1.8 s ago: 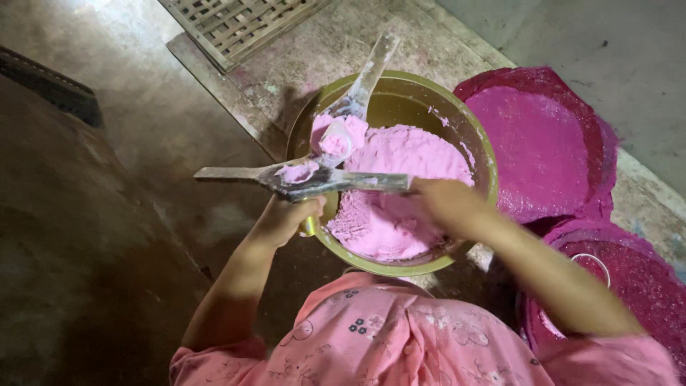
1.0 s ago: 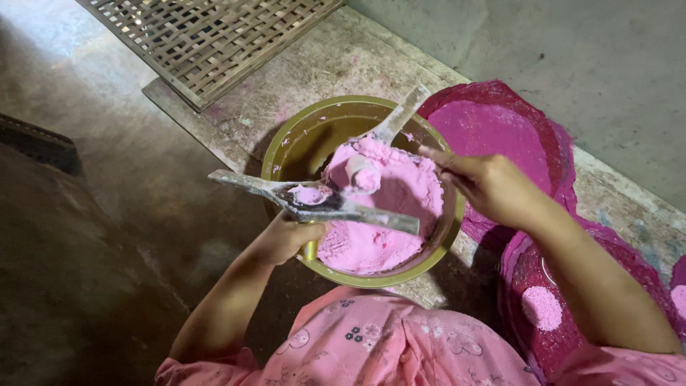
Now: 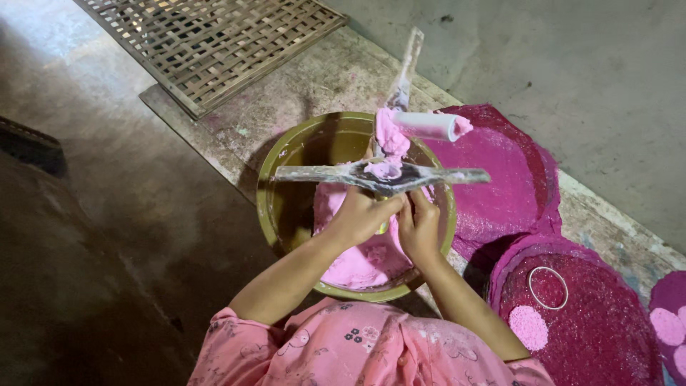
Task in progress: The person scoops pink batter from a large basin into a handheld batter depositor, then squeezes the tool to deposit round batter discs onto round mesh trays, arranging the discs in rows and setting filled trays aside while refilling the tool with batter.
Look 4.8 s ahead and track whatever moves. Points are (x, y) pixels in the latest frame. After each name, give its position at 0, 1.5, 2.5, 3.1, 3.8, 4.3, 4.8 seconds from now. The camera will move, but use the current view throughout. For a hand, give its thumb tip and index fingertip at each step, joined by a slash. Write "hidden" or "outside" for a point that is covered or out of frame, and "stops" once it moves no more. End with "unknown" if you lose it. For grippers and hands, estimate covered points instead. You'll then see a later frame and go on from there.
two-handled batter press with brass nozzle: (386, 163) (295, 172) (321, 187) (287, 182) (296, 179) (344, 207) (323, 207)
metal spoon: hidden (373, 205) (377, 198) (371, 219) (352, 251) (394, 212) (383, 217)
left hand: (398, 198)/(393, 173) (315, 175)/(308, 164) (331, 192)/(325, 157) (307, 194)/(281, 155) (309, 177)/(287, 151) (345, 211)/(340, 164) (336, 218)/(330, 180)
right hand: (403, 198)/(400, 186) (416, 242)/(393, 210) (414, 216)/(400, 200) (407, 250)/(383, 214) (374, 262)/(369, 258) (422, 216)/(417, 207) (436, 240)/(420, 218)

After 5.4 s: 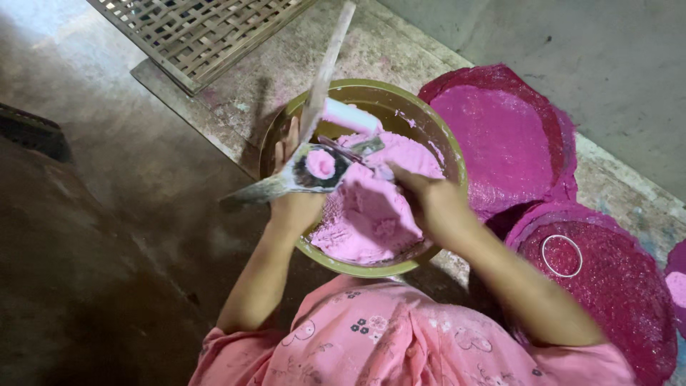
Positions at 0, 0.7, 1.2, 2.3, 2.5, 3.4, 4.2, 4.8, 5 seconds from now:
two-handled batter press with brass nozzle: (316, 155) (417, 190) (508, 285) (603, 333) outside (669, 379) (583, 315) (539, 281) (551, 295)
metal spoon: (370, 164) (352, 199) (339, 224) stops
thin white ring mold: (562, 255) (562, 255) (562, 255) (562, 255) (562, 255) (509, 277) (522, 281) stops
dark red round mesh tray: (592, 289) (592, 289) (592, 289) (592, 289) (551, 291) (599, 289) stops
left hand: (331, 168)/(314, 138) (392, 242)/(405, 227) (482, 291)/(482, 267) (536, 300)/(561, 285) (510, 232)/(489, 186) (475, 295)/(478, 294) (538, 221)/(566, 210) (482, 188)/(501, 190) (500, 204)/(514, 205)
right hand: (395, 189)/(387, 166) (494, 170)/(478, 107) (649, 287)/(644, 230) outside/(595, 356) outside outside/(603, 382) (648, 373)/(573, 364) (581, 321)/(543, 362) (597, 326)/(559, 372)

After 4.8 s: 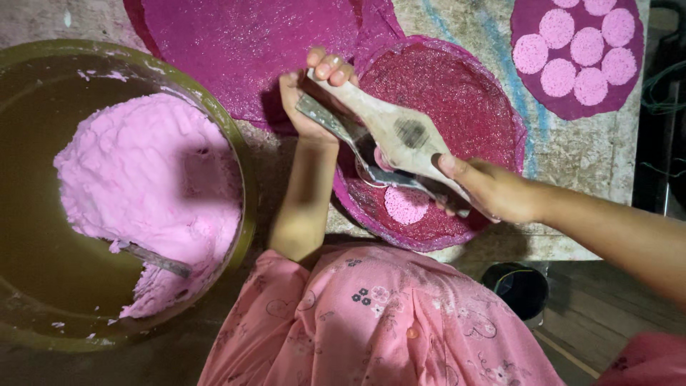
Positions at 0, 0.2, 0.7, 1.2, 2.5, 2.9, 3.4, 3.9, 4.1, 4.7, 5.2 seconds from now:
two-handled batter press with brass nozzle: (399, 145) (416, 148) (396, 135) (407, 127) (564, 175) (549, 174) (460, 154) (389, 117) (379, 126) (376, 111) (384, 105)
thin white ring mold: (374, 168) (374, 168) (374, 168) (374, 168) (374, 168) (367, 132) (368, 151) stops
left hand: (293, 79)/(310, 70) (327, 80)/(338, 73) (301, 50)/(317, 53) (320, 44)/(340, 42) (362, 87)/(343, 25) (342, 162)/(348, 137) (368, 144)/(360, 100) (267, 48)/(302, 67) (259, 61)/(291, 82) (262, 33)/(292, 59) (279, 34)/(307, 55)
right hand: (447, 160)/(439, 205) (462, 155)/(454, 204) (432, 158)/(432, 190) (448, 144)/(448, 178) (568, 242)/(527, 212) (558, 233)/(515, 198) (499, 198)/(456, 197) (430, 126)/(439, 159) (414, 133)/(425, 166) (409, 123)/(415, 134) (422, 113)/(436, 134)

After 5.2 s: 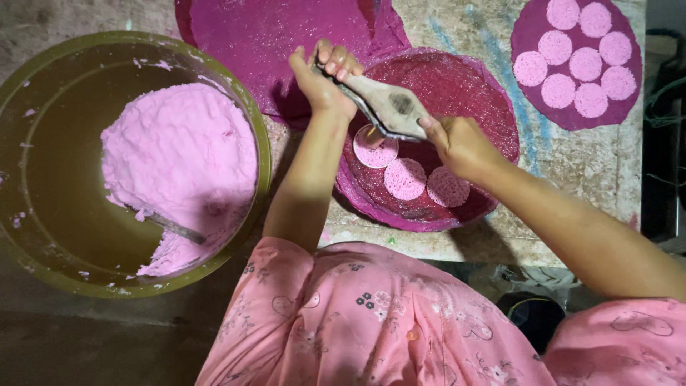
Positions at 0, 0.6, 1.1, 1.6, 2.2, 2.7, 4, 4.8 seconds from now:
two-handled batter press with brass nozzle: (392, 110) (409, 111) (514, 141) (509, 134) (345, 297) (200, 218) (120, 199) (150, 194)
metal spoon: (171, 226) (171, 226) (171, 226) (171, 226) (171, 226) hidden hidden (210, 150)
thin white ring mold: (375, 146) (375, 146) (371, 144) (401, 90) stops
left hand: (301, 45)/(324, 63) (358, 100)/(354, 85) (368, 168)/(367, 110) (416, 129)/(418, 43) (335, 285)/(344, 283) (147, 275)/(189, 254) (155, 187)/(131, 179) (175, 185)/(124, 161)
right hand: (427, 117)/(441, 140) (455, 141)/(432, 147) (534, 184)/(492, 189) (510, 186)/(490, 192) (403, 310)/(396, 260) (305, 132)/(299, 113) (233, 163)/(241, 160) (253, 127)/(254, 123)

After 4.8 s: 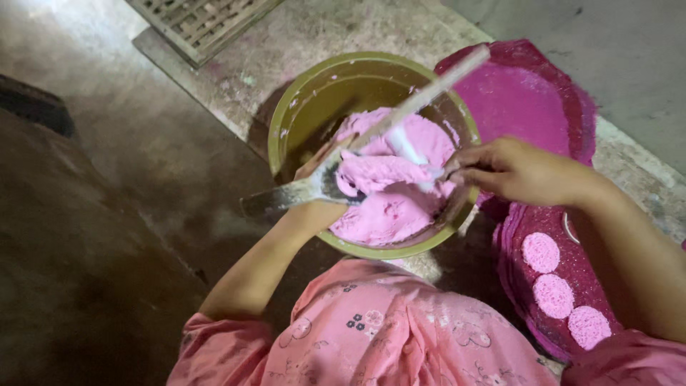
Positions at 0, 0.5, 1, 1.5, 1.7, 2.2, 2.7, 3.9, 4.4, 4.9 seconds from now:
two-handled batter press with brass nozzle: (343, 172) (347, 162) (339, 158) (327, 143) (341, 138) (340, 137) (357, 183) (318, 142) (334, 133) (305, 117)
metal spoon: (437, 174) (435, 175) (437, 168) (437, 159) (385, 163) (398, 184) (461, 184) (416, 157) (387, 156) (352, 198)
left hand: (360, 177)/(354, 140) (362, 178)/(355, 151) (350, 159)/(347, 125) (350, 155)/(340, 131) (349, 142)/(330, 107) (357, 138)/(333, 94) (374, 200)/(373, 157) (340, 153)/(316, 113) (346, 144)/(329, 108) (318, 146)/(324, 139)
right hand: (458, 177)/(451, 173) (474, 193)/(458, 180) (474, 195)/(455, 178) (450, 179)/(450, 160) (401, 192)/(390, 156) (404, 193)/(395, 169) (400, 206)/(392, 189) (426, 177)/(410, 147) (400, 177)/(397, 156) (376, 190)/(367, 158)

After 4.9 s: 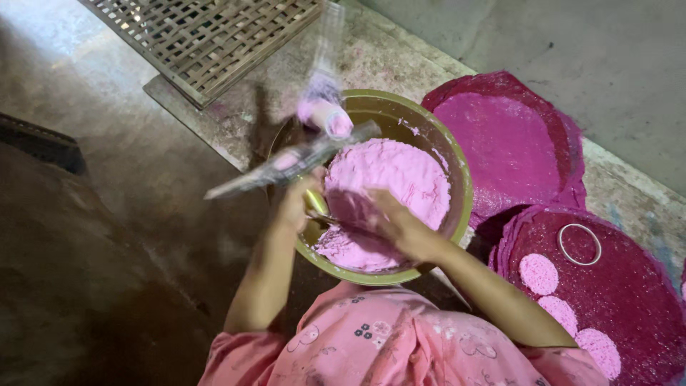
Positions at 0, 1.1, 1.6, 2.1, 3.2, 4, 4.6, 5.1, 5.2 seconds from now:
two-handled batter press with brass nozzle: (302, 150) (496, 275) outside outside (555, 329) (573, 310) (544, 294) (538, 278) (533, 280)
thin white ring mold: (579, 244) (579, 244) (579, 244) (538, 263) (532, 284) stops
dark red round mesh tray: (592, 295) (592, 295) (551, 295) (561, 305) (567, 297) stops
left hand: (316, 176)/(321, 170) (485, 283)/(497, 255) (507, 218)/(507, 207) (468, 289)/(497, 262) (493, 234)/(512, 214) (512, 210)/(544, 199) (481, 199)/(499, 204) (489, 179)/(503, 184) (484, 183)/(497, 188)
right hand: (373, 217)/(363, 186) (569, 365)/(498, 306) outside outside/(661, 369) outside/(550, 365) (659, 352)/(590, 366) (592, 326)/(555, 365) (571, 314)/(543, 328) (566, 317)/(537, 334)

